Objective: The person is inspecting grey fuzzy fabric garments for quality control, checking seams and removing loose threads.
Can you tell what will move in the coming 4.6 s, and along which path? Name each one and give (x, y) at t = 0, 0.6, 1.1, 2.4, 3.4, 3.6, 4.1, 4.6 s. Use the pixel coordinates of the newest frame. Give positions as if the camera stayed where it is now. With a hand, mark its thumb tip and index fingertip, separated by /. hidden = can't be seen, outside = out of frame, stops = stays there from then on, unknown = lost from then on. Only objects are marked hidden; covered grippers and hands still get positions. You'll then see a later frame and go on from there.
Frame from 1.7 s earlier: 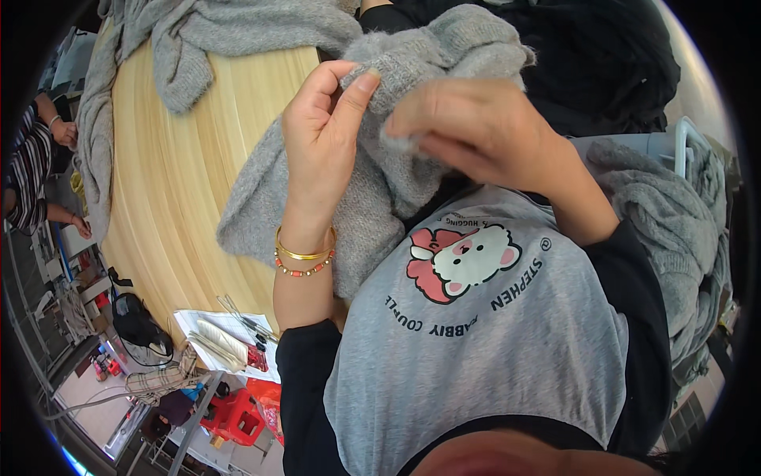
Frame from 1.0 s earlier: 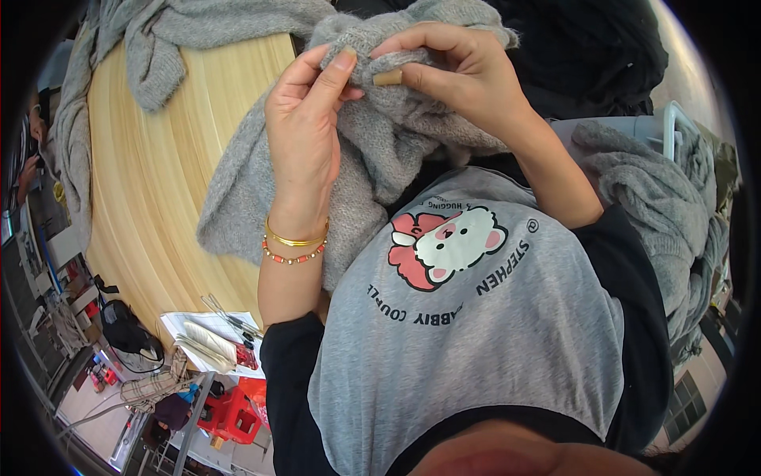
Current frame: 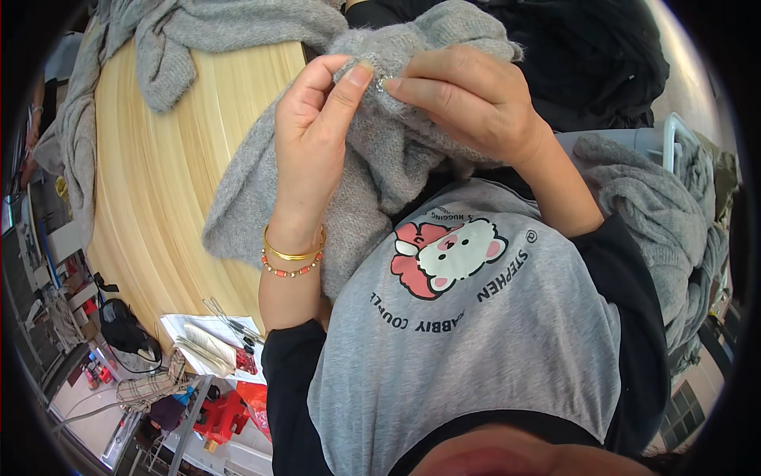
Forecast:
grey fuzzy knit sweater: (375, 149) (380, 153) (384, 153) (386, 184) (422, 153) (426, 154) (414, 156) (384, 132)
left hand: (363, 70)/(371, 65) (398, 87)/(372, 63) (389, 97)/(376, 76) (403, 122)/(405, 105) (405, 125)/(407, 116) (408, 121)/(412, 116) (411, 110)/(410, 92) (348, 64)/(342, 67)
right hand: (416, 95)/(397, 81) (420, 79)/(409, 64) (410, 92)/(385, 56) (453, 103)/(448, 84) (460, 112)/(452, 93) (458, 117)/(454, 103) (491, 97)/(470, 64) (521, 51)/(505, 38)

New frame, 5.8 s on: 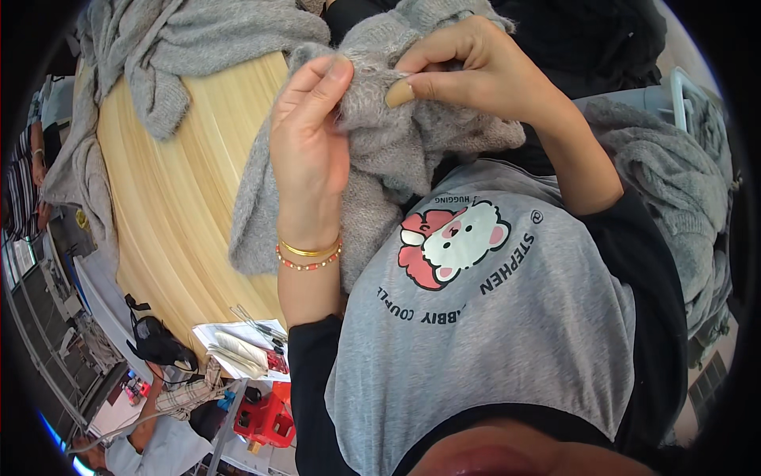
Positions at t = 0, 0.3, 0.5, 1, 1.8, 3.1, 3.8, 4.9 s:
grey fuzzy knit sweater: (380, 149) (384, 142) (384, 138) (376, 144) (337, 119) (389, 149) (383, 169) (407, 154)
left hand: (336, 67)/(347, 59) (315, 64)/(336, 51) (304, 63)/(322, 49) (311, 71)/(329, 53) (408, 65)/(418, 56) (382, 95)/(351, 73) (385, 106)/(375, 88) (399, 105)/(400, 92)
right hand: (404, 87)/(401, 83) (460, 74)/(439, 55) (502, 73)/(480, 45) (524, 66)/(512, 55) (530, 30)/(518, 21) (430, 74)/(401, 59) (432, 95)/(408, 83) (441, 81)/(402, 57)

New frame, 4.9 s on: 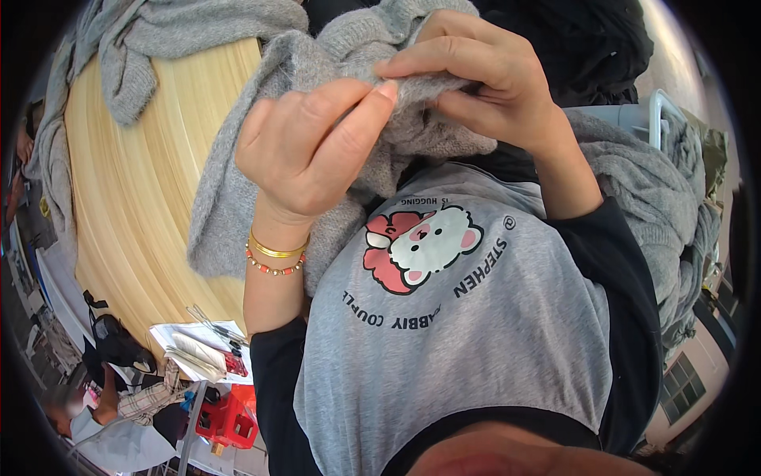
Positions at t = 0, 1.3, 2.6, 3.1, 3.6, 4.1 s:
grey fuzzy knit sweater: (380, 155) (356, 154) (367, 154) (352, 174) (350, 174) (352, 158)
left hand: (376, 102)/(381, 89) (332, 56)/(338, 58) (349, 76)/(346, 50) (377, 85)/(344, 62) (371, 96)/(362, 76) (345, 90)/(345, 68)
right hand: (424, 81)/(389, 52) (384, 83)/(388, 69) (415, 93)/(389, 73) (418, 79)/(401, 65) (415, 80)/(399, 54) (413, 83)/(406, 65)

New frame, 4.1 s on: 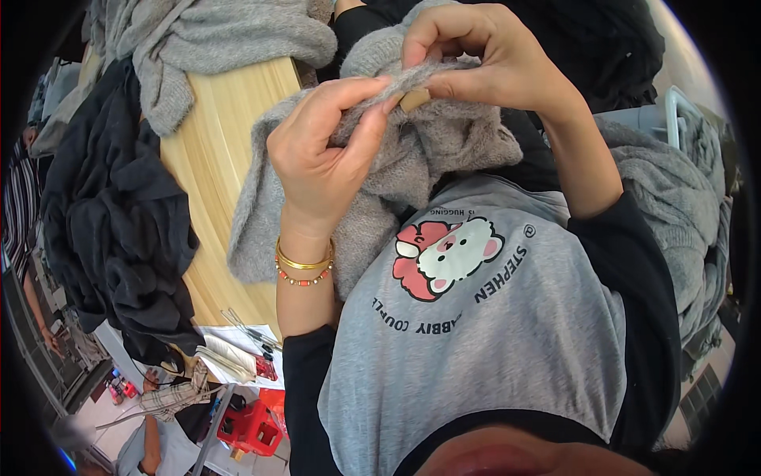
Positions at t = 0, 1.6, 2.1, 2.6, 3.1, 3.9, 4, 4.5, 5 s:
grey fuzzy knit sweater: (386, 167) (432, 167) (435, 168) (386, 112) (434, 151) (397, 169) (392, 169) (384, 154) (397, 149)
left hand: (377, 106)/(376, 85) (418, 142)/(426, 126) (422, 130)/(429, 120) (434, 148)/(451, 133) (412, 121)/(440, 84) (362, 96)/(361, 90) (334, 95)/(343, 95) (280, 91)/(300, 78) (343, 104)/(346, 93)
right hand: (437, 98)/(429, 81) (475, 130)/(468, 110) (471, 134)/(472, 120) (461, 107)/(431, 85) (461, 98)/(450, 75) (487, 72)/(480, 58) (489, 72)/(473, 58) (533, 51)/(518, 35) (490, 73)/(471, 43)

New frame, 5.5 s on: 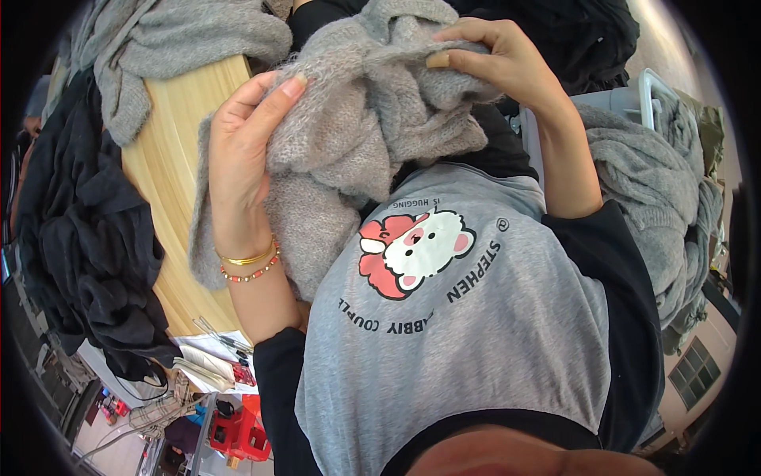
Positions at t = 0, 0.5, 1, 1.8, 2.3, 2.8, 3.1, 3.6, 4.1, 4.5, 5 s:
grey fuzzy knit sweater: (345, 149) (334, 159) (341, 163) (334, 172) (347, 156) (332, 154) (322, 157) (339, 157) (336, 154) (353, 146) (343, 148)
left hand: (293, 86)/(305, 79) (308, 85)/(312, 66) (341, 98)/(316, 63) (323, 98)/(318, 79) (321, 102)/(327, 84) (278, 93)/(280, 91) (265, 92)/(275, 69) (280, 70)/(295, 62) (281, 76)/(295, 59) (353, 90)/(343, 92) (280, 67)/(301, 66)
right hand: (448, 56)/(433, 45) (399, 105)/(363, 100) (380, 86)/(352, 67) (368, 74)/(354, 67) (374, 73)/(360, 64) (454, 46)/(436, 37) (531, 12)/outside (447, 62)/(430, 44) (465, 59)/(451, 41) (371, 95)/(369, 78) (432, 102)/(405, 69)

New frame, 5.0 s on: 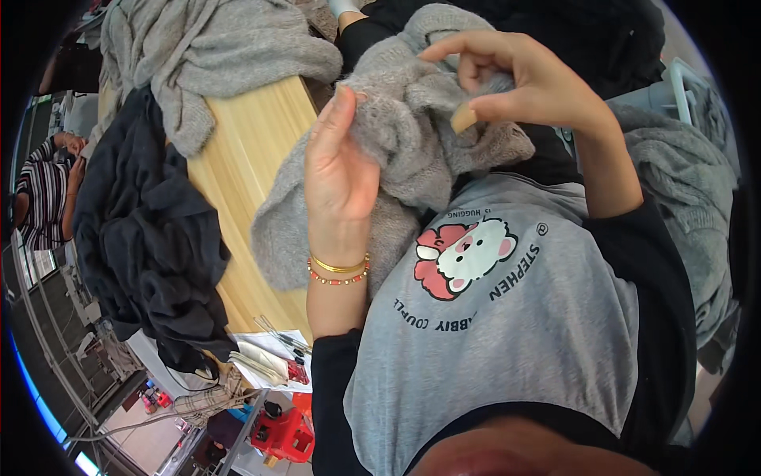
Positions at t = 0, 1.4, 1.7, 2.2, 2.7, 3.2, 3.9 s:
grey fuzzy knit sweater: (398, 161) (403, 174) (398, 174) (397, 173) (395, 173) (400, 182) (413, 172)
left hand: (337, 91)/(355, 89) (370, 112)/(374, 94) (383, 116)/(371, 90) (389, 114)/(365, 96) (389, 120)/(374, 101) (400, 131)/(390, 114) (394, 120)/(390, 112)
right hand: (474, 115)/(447, 87) (438, 123)/(423, 115) (425, 102)/(411, 90) (420, 101)/(388, 76) (423, 111)/(404, 92) (437, 121)/(421, 104) (458, 125)/(430, 112)

